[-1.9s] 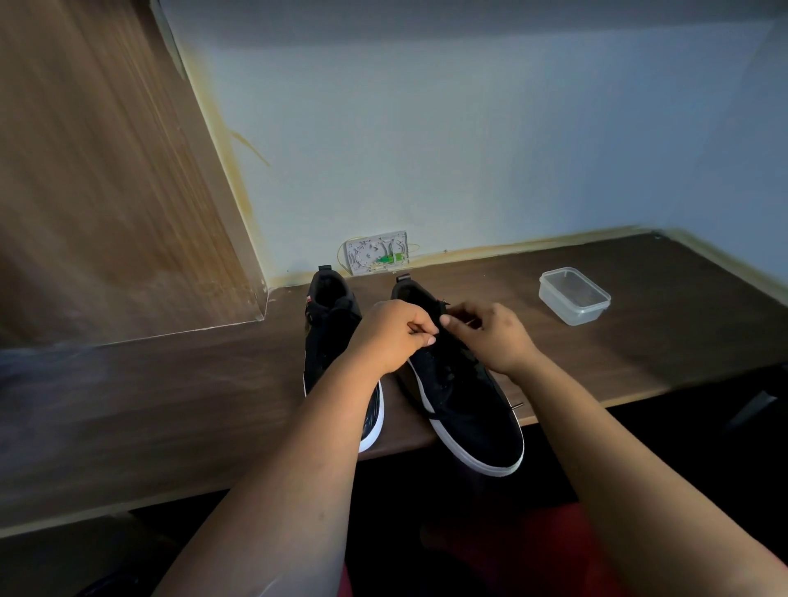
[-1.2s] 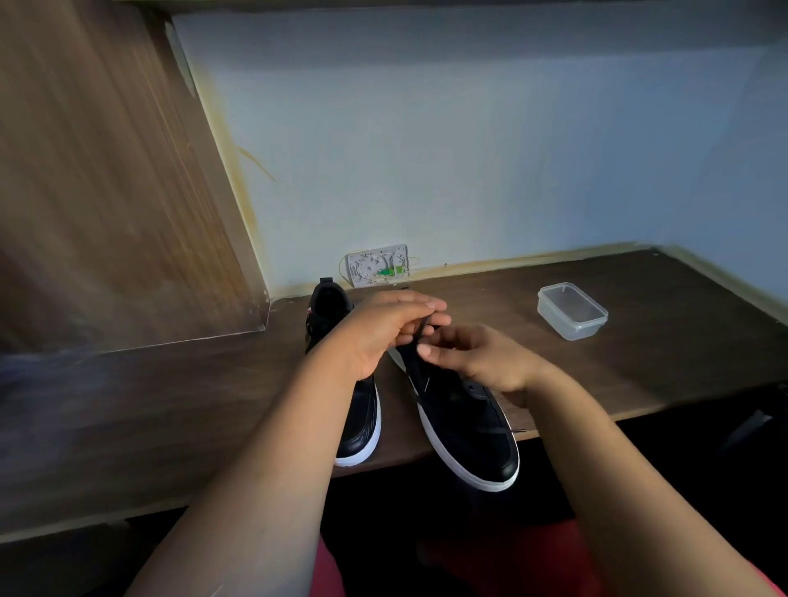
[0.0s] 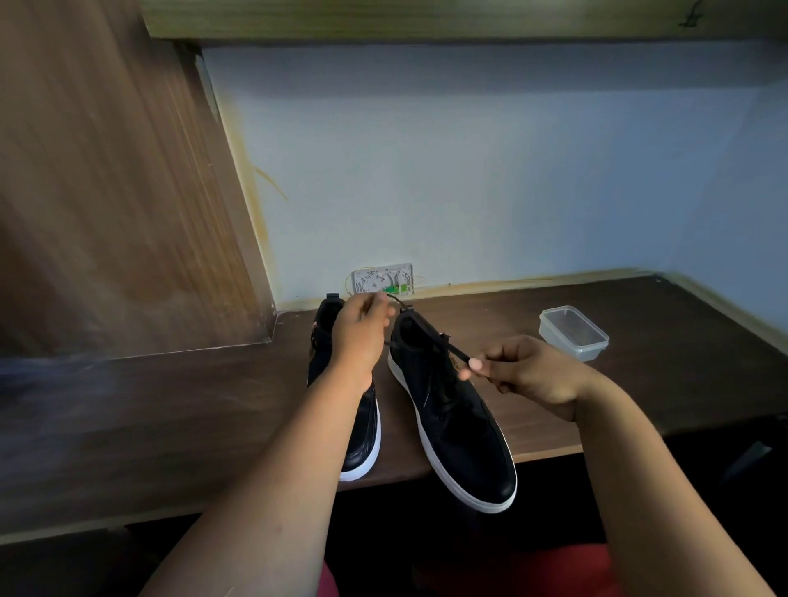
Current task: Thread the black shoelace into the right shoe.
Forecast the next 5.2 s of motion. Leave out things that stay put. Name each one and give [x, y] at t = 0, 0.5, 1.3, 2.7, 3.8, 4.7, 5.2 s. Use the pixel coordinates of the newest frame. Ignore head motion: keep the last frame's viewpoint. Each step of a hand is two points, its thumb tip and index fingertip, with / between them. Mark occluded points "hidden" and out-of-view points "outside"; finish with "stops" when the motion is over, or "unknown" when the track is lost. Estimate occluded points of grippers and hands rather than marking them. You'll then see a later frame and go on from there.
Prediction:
black shoelace: [443, 342] [456, 336] [446, 339] [444, 352] [441, 364] [451, 370] [474, 372]
left hand: [381, 294]/[386, 296] [449, 348]/[438, 347] [432, 355]/[429, 349] [434, 355]/[432, 353] [434, 356]/[433, 355] [432, 352]/[432, 348] [408, 358]/[416, 346]
right hand: [468, 364]/[460, 378] [466, 343]/[459, 336] [449, 342]/[445, 341] [453, 358]/[445, 352] [436, 367]/[448, 378] [457, 379]/[470, 390] [517, 356]/[529, 361]

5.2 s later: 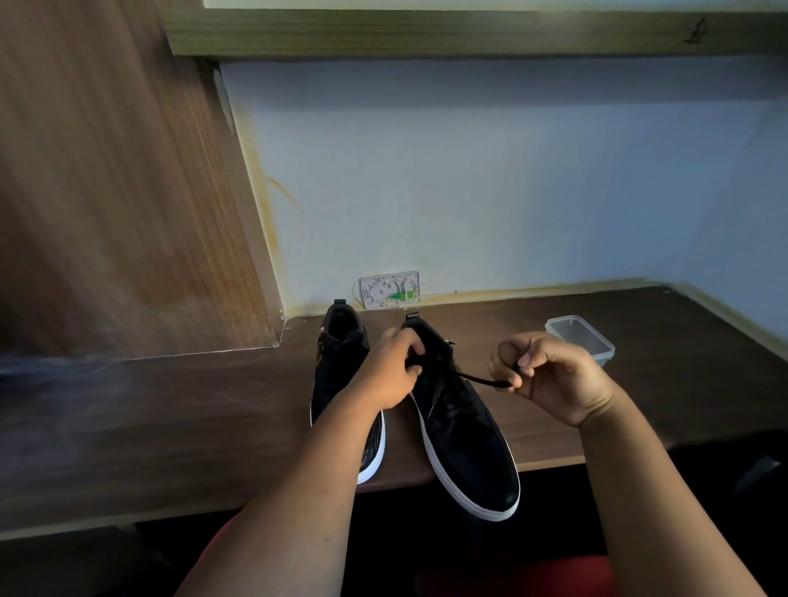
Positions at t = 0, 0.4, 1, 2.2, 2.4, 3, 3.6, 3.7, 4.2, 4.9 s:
black shoelace: [478, 379] [475, 390] [485, 401] [451, 365] [448, 367] [445, 371] [446, 368] [446, 367] [443, 364] [432, 353]
left hand: [413, 364]/[421, 353] [413, 341]/[419, 340] [418, 341]/[414, 320] [438, 359]/[439, 356] [438, 357]/[438, 357] [437, 362]/[439, 359] [438, 368]/[441, 365] [439, 368]/[441, 367] [437, 353]/[439, 356] [376, 314]/[381, 317]
right hand: [520, 364]/[532, 369] [530, 385]/[548, 382] [533, 394]/[544, 386] [460, 366]/[461, 367] [457, 369]/[459, 371] [449, 380]/[462, 393] [453, 369]/[446, 352] [451, 369]/[447, 363] [449, 372]/[449, 367] [454, 373]/[455, 365]

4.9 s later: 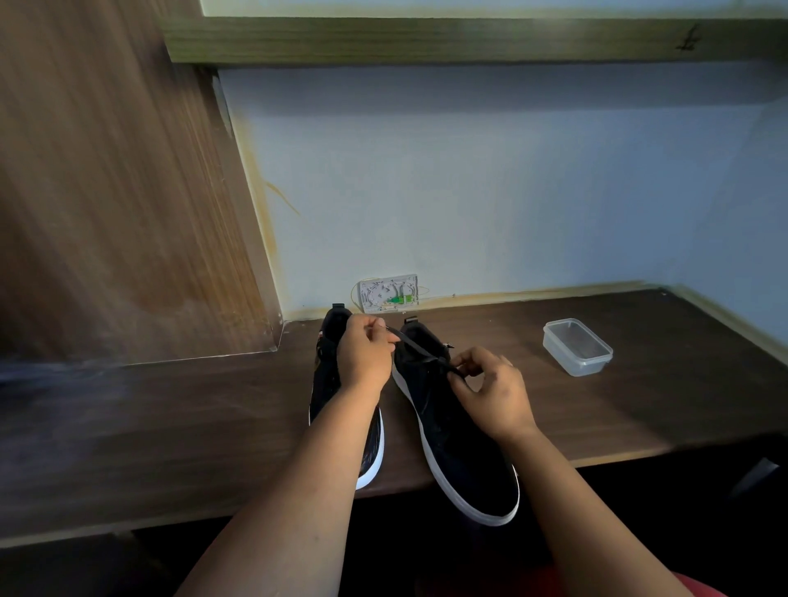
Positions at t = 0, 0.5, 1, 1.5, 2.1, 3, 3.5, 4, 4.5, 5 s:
black shoelace: [431, 357] [433, 368] [432, 370] [432, 368] [441, 366] [439, 371] [447, 377] [444, 375] stops
left hand: [375, 318]/[380, 321] [411, 345]/[397, 333] [414, 361]/[402, 348] [413, 350]/[401, 334] [423, 354]/[430, 351] [422, 365]/[434, 363] [441, 372]/[437, 368] [440, 367]/[442, 367] [418, 366]/[421, 369] [435, 363]/[433, 363]
right hand: [453, 377]/[454, 369] [444, 379]/[452, 373] [451, 391]/[459, 393] [441, 389]/[454, 389] [468, 362]/[456, 357] [441, 376]/[442, 373] [443, 382]/[446, 379] [444, 385]/[447, 374] [460, 374]/[462, 372] [447, 374]/[454, 373]

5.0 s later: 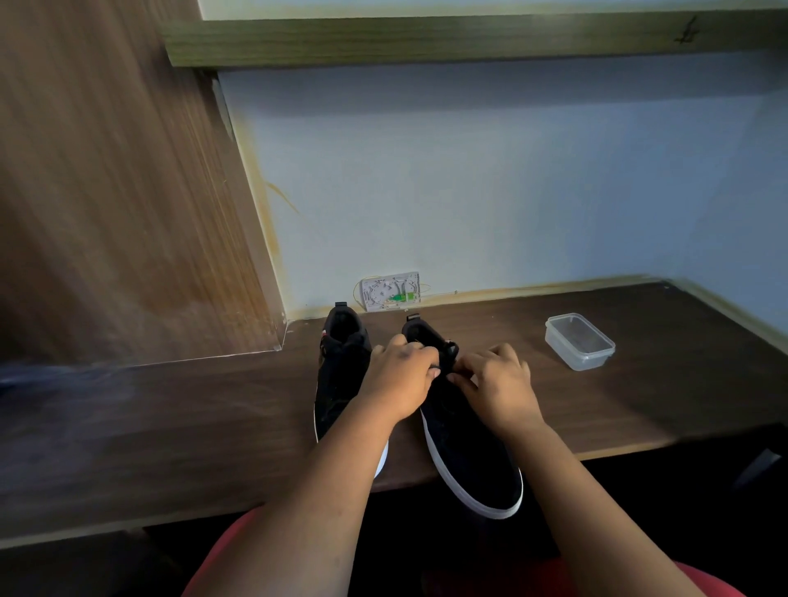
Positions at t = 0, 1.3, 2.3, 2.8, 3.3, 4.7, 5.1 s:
black sneaker with white sole: [462, 426] [462, 426] [426, 397] [459, 392] [437, 361] [458, 386] [465, 388]
black sneaker with white sole: [342, 385] [342, 385] [368, 407] [384, 420] [418, 408] [399, 366] [401, 382]
black shoelace: [447, 367] [441, 366] [414, 354] [430, 346] [412, 329] [461, 359] [466, 362]
left hand: [438, 360]/[435, 360] [432, 364]/[429, 364] [398, 439]/[350, 404] [359, 374]/[364, 339] [397, 408]/[396, 338] [397, 416]/[400, 402] [400, 426]/[403, 417]
right hand: [450, 371]/[457, 369] [446, 374]/[457, 364] [378, 420]/[442, 349] [377, 454]/[435, 343] [461, 431]/[428, 319] [411, 430]/[436, 386] [443, 446]/[447, 424]

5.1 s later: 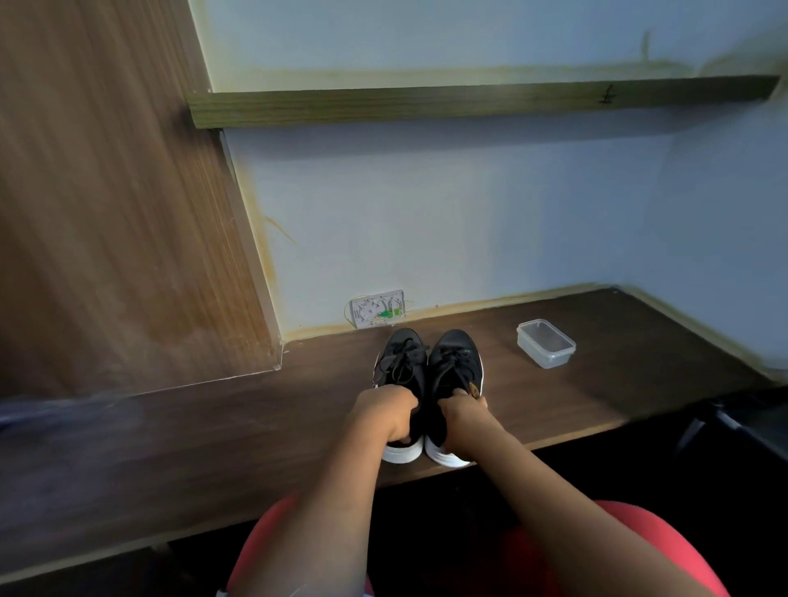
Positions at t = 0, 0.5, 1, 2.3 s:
black sneaker with white sole: [454, 388] [616, 407] outside outside
black sneaker with white sole: [401, 385] [557, 381] outside outside
black shoelace: [453, 366] [632, 368] outside outside
left hand: [402, 424]/[403, 417] [522, 399]/[540, 409] outside outside
right hand: [439, 440]/[441, 421] [582, 439]/[613, 447] outside outside

